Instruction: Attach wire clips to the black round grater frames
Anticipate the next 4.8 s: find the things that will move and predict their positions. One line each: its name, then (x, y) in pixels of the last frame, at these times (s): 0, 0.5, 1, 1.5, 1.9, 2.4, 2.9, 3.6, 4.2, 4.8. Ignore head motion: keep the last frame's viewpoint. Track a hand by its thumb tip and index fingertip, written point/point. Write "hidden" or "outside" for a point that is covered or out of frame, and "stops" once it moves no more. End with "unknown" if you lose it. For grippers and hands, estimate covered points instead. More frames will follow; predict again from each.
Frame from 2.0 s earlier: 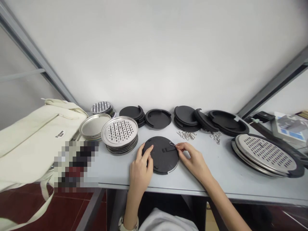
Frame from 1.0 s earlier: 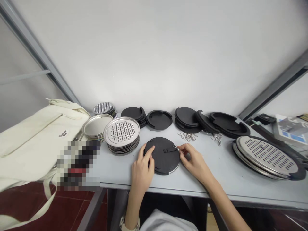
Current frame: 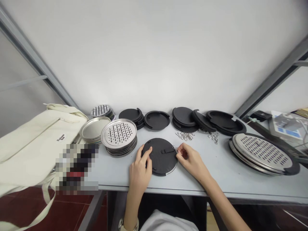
small wire clip: (176, 150) (176, 150) (175, 147) (175, 149) (174, 150) (179, 164) (174, 151) (177, 154) (187, 156) (187, 157)
left hand: (147, 158)/(152, 148) (148, 157)/(152, 149) (150, 156)/(152, 148) (149, 157)/(151, 146) (148, 156)/(151, 146) (146, 156)/(150, 146) (147, 155)/(150, 146) (148, 153)/(151, 145) stops
right hand: (179, 153)/(180, 155) (179, 153)/(180, 156) (177, 147)/(180, 155) (177, 149)/(180, 156) (177, 150)/(180, 157) (182, 164)/(184, 173) (176, 150)/(180, 159) (179, 155)/(182, 164) (187, 158)/(192, 169) (190, 158)/(190, 159)

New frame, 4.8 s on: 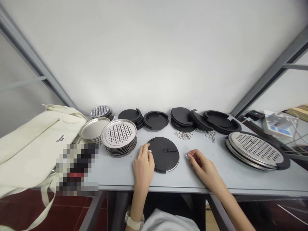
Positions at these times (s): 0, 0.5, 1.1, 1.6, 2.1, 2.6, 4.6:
black round grater frame with perforated steel face: (162, 155) (165, 156) (176, 155) (181, 153) (190, 144) (222, 135) (270, 148)
left hand: (148, 152)/(151, 145) (151, 153)/(154, 147) (158, 158)/(163, 153) (154, 155)/(159, 149) (153, 155)/(159, 152) (154, 156)/(161, 155) (155, 156)/(161, 155)
right hand: (189, 156)/(189, 158) (178, 153)/(170, 153) (171, 169)/(169, 153) (185, 161)/(180, 150) (195, 149)/(196, 144) (225, 129)/(228, 130) (224, 137)/(225, 135)

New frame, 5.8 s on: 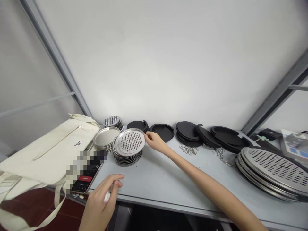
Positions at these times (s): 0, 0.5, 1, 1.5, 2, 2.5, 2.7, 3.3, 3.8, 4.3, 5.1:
rimmed perforated steel plate: (129, 142) (160, 153) (182, 169) (187, 172) (186, 171) (186, 171) (186, 171) (186, 171) (186, 171) (190, 174) (194, 175)
plain round steel plate: (106, 137) (107, 136) (104, 133) (115, 141) (152, 175) stops
small perforated steel grater disc: (112, 121) (112, 121) (112, 121) (112, 121) (112, 121) (112, 121) (113, 121) (114, 121) (97, 109) (152, 185) (152, 176)
left hand: (116, 185)/(120, 179) (97, 138)/(92, 142) (92, 131)/(91, 135) (97, 137)/(93, 142) (136, 169)/(133, 177) (120, 137)/(121, 139) (111, 121)/(111, 120) (111, 123)/(108, 121) (99, 109)/(97, 108) (147, 200)/(153, 193) (143, 182)/(146, 179)
right hand: (145, 136)/(149, 140) (175, 146)/(180, 154) (198, 166)/(206, 176) (204, 170)/(210, 179) (205, 170)/(212, 181) (217, 167)/(218, 177) (215, 167)/(218, 178) (212, 169)/(217, 181) (211, 169)/(214, 178) (205, 190)/(201, 186) (163, 194)/(155, 178)

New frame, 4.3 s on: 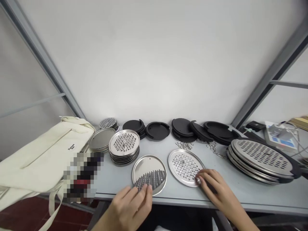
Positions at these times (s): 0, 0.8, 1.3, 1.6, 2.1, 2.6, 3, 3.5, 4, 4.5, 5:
small perforated steel grater disc: (150, 181) (150, 173) (152, 176) stops
left hand: (145, 196)/(151, 189) (141, 179)/(144, 176) (137, 175)/(136, 172) (137, 176)/(137, 174) (135, 176)/(138, 175) (135, 178)/(140, 177) (134, 177)/(139, 180) (138, 181)/(142, 182) (137, 180)/(143, 183) stops
right hand: (200, 181)/(196, 178) (161, 189)/(153, 174) (162, 190)/(154, 183) (163, 183)/(156, 180) (162, 184)/(156, 179) (162, 183)/(155, 178) (162, 182)/(156, 180) (164, 181)/(161, 183) stops

